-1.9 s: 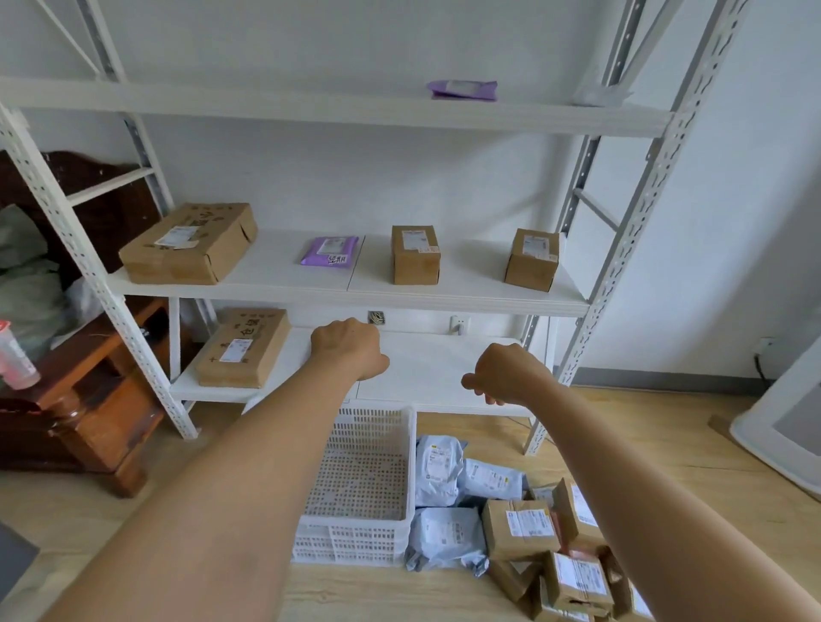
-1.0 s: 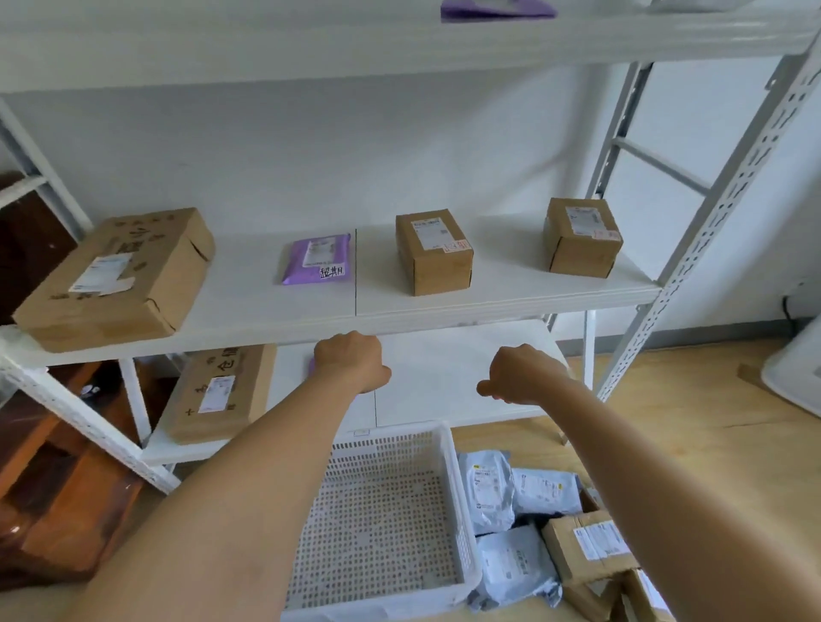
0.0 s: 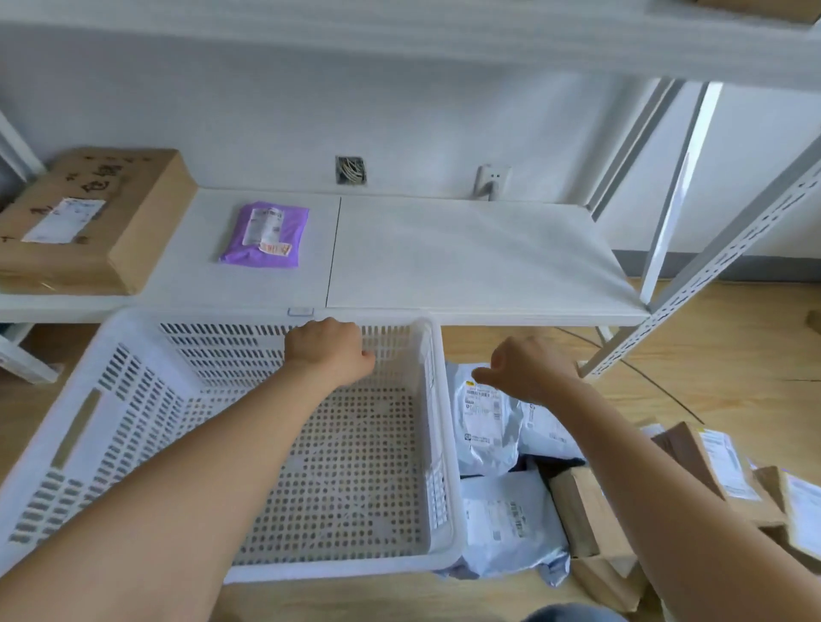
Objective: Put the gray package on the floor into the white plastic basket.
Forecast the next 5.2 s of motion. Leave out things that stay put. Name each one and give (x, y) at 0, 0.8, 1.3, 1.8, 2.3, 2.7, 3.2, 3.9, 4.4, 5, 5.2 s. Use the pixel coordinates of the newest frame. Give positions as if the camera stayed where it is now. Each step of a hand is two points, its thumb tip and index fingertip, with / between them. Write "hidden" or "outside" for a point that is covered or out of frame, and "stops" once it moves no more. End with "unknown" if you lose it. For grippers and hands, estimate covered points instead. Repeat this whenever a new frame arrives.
gray mailer with yellow-marked label: (484, 418) (484, 418) (484, 418) (484, 418) (483, 417) (499, 411) (513, 365) (372, 398) (382, 402) (384, 412) (383, 413)
left hand: (365, 345)/(345, 355) (360, 410)/(346, 419) (427, 424)/(429, 416) (479, 398)/(479, 375) (470, 396)/(469, 383) (494, 395)/(493, 374) (494, 353)/(505, 325) (360, 379)/(370, 354) (368, 401)/(379, 379) (368, 416)/(376, 396) (372, 410)/(371, 391)
right hand: (473, 364)/(508, 382) (476, 445)/(483, 445) (545, 431)/(523, 419) (543, 421)/(526, 407) (518, 427)/(507, 406) (526, 422)/(518, 391) (543, 369)/(538, 345) (404, 397)/(394, 371) (411, 402)/(401, 383) (409, 419)/(401, 397) (405, 421)/(406, 396)

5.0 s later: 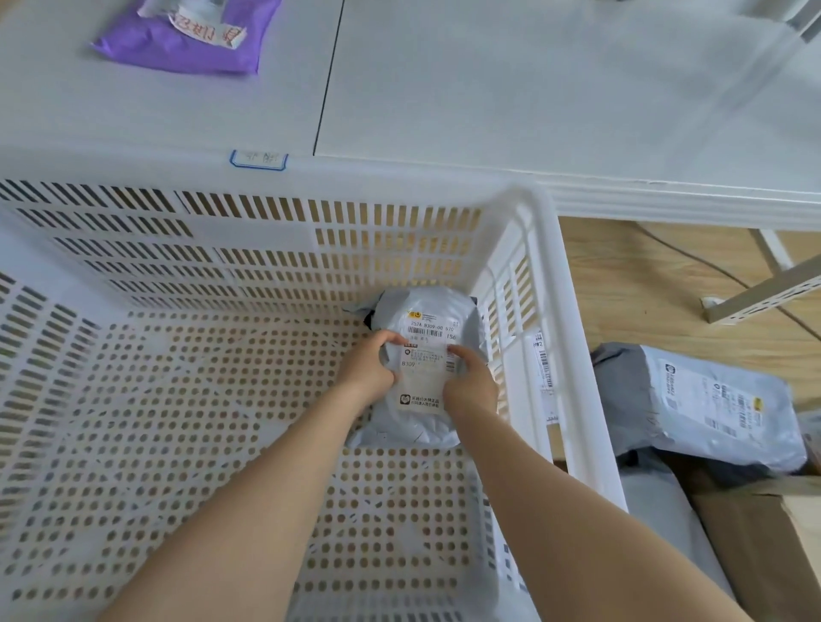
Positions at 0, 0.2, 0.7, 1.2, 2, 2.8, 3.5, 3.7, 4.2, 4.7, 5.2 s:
gray mailer with yellow-marked label: (418, 367) (417, 370) (436, 400) (436, 400) (436, 400) (436, 400) (436, 400) (436, 400) (436, 400) (436, 400) hidden
large gray mailer: (667, 519) (667, 519) (667, 519) (667, 519) (619, 570) (640, 568) outside outside outside (444, 354) (432, 360)
left hand: (390, 373)/(405, 341) (398, 365)/(397, 332) (450, 341)/(454, 303) (787, 468)/(788, 435) (601, 502)/(610, 455) (648, 519)/(633, 460) (820, 523)/(792, 435) outside (791, 206)/(771, 52) (397, 316)/(396, 223) (404, 363)/(399, 293)
right hand: (461, 382)/(446, 345) (456, 387)/(456, 343) (666, 376)/(605, 294) outside (682, 585)/(687, 542) (689, 578)/(688, 534) outside outside outside (563, 349)/(507, 273) (489, 349)/(470, 282)

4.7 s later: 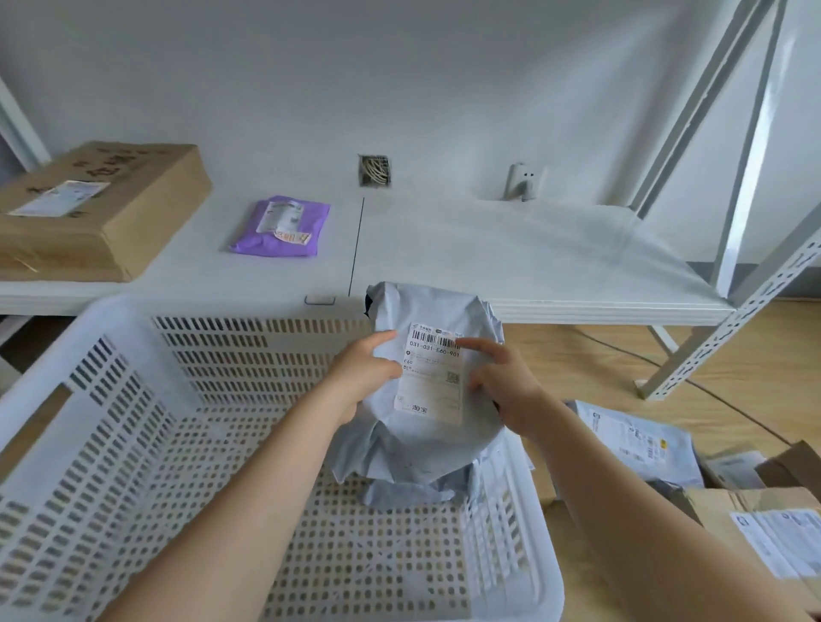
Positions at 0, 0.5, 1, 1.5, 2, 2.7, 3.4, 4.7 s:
large gray mailer: (423, 387) (421, 408) (418, 413) (422, 423) stops
boxy gray mailer: (631, 445) (631, 445) (631, 445) (631, 445) (631, 445) (636, 446) (622, 423) (492, 320)
left hand: (399, 369)/(397, 325) (404, 410)/(400, 369) (390, 414)/(390, 371) (428, 393)/(422, 364) (556, 403)/(550, 377) (581, 419)/(577, 405) (569, 398)/(554, 390) (452, 284)/(450, 240)
right hand: (484, 382)/(454, 347) (456, 400)/(443, 361) (452, 403)/(446, 378) (549, 380)/(519, 342) (678, 436)/(641, 400) (625, 462)/(628, 444) (614, 419)/(627, 413) (540, 294)/(541, 263)

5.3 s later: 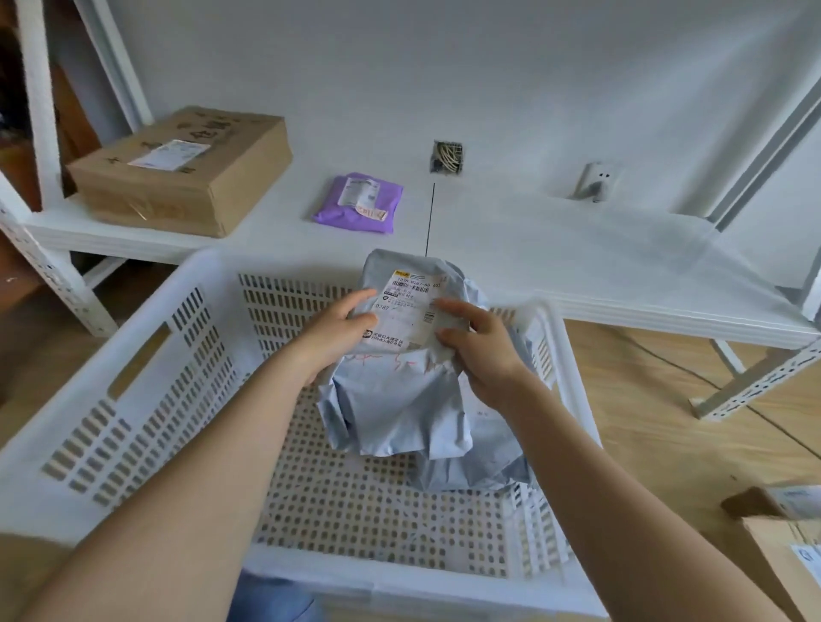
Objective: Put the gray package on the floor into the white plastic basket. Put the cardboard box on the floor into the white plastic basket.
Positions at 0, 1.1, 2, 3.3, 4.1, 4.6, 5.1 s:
boxy gray mailer: (400, 353) (388, 392) (386, 405) (393, 392) stops
small cardboard box with white label: (589, 457) (589, 457) (589, 457) (589, 457) (575, 445) (607, 485) (607, 481)
left hand: (373, 316)/(379, 287) (377, 396)/(378, 360) (362, 402)/(371, 373) (586, 373)/(588, 358) (599, 398)/(580, 394) (590, 460)/(555, 437) (584, 473)/(564, 463)
right hand: (442, 338)/(431, 306) (410, 393)/(407, 372) (399, 408)/(407, 388) (710, 451)/(692, 428) (583, 484)/(575, 453) (638, 514)/(631, 493) (627, 509)/(633, 503)

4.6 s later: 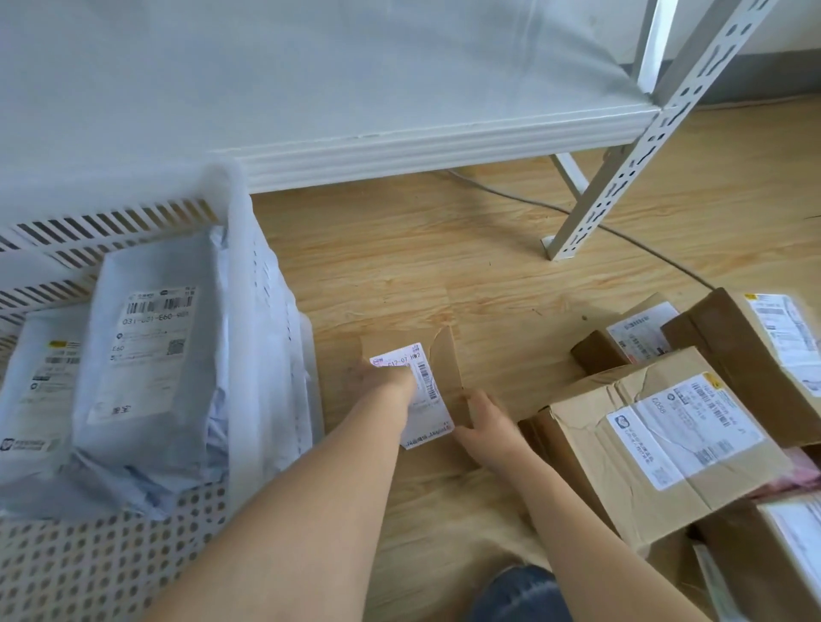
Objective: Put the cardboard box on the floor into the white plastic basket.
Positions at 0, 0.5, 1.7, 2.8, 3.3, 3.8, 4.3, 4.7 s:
small cardboard box with white label: (414, 400) (419, 392) outside outside (3, 374) outside stops
left hand: (391, 376)/(354, 356) (388, 394)/(373, 383) outside outside outside outside (210, 329)/(229, 308) (487, 355)/(506, 332)
right hand: (453, 423)/(452, 394) (443, 419)/(463, 399) (151, 227)/(109, 124) (25, 383)/(30, 325) (55, 398)/(69, 347) (100, 398)/(131, 338) (512, 364)/(498, 319) (763, 417)/(736, 357)

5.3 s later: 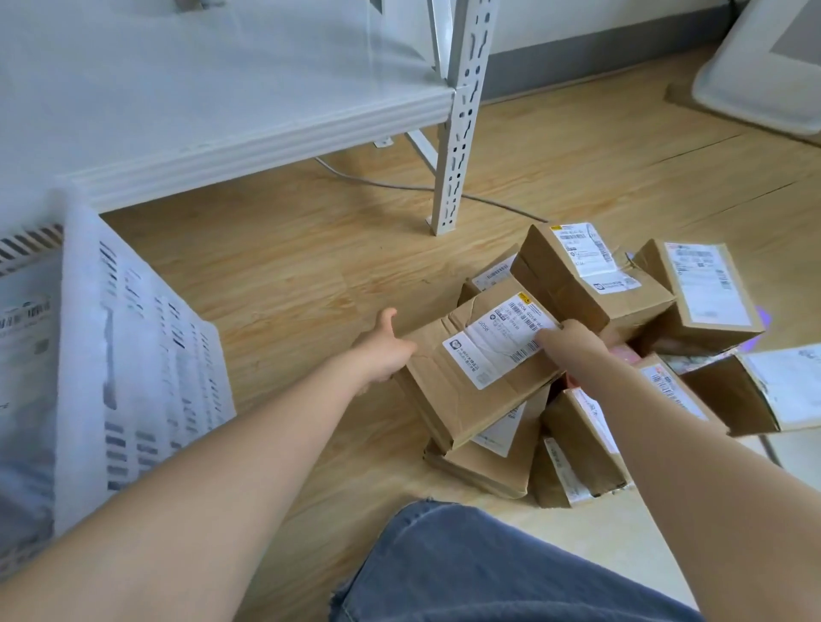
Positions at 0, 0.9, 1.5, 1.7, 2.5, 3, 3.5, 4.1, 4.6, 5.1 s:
cardboard box with yellow-marked label: (481, 359) (367, 276) outside outside outside outside outside outside outside hidden
left hand: (410, 342)/(397, 308) (270, 268)/(257, 239) outside outside outside outside outside outside outside (179, 291)/(187, 294)
right hand: (540, 334)/(548, 334) (442, 228)/(447, 235) (84, 142)/(58, 65) outside outside outside outside outside outside/(28, 384) (397, 317)/(411, 318)

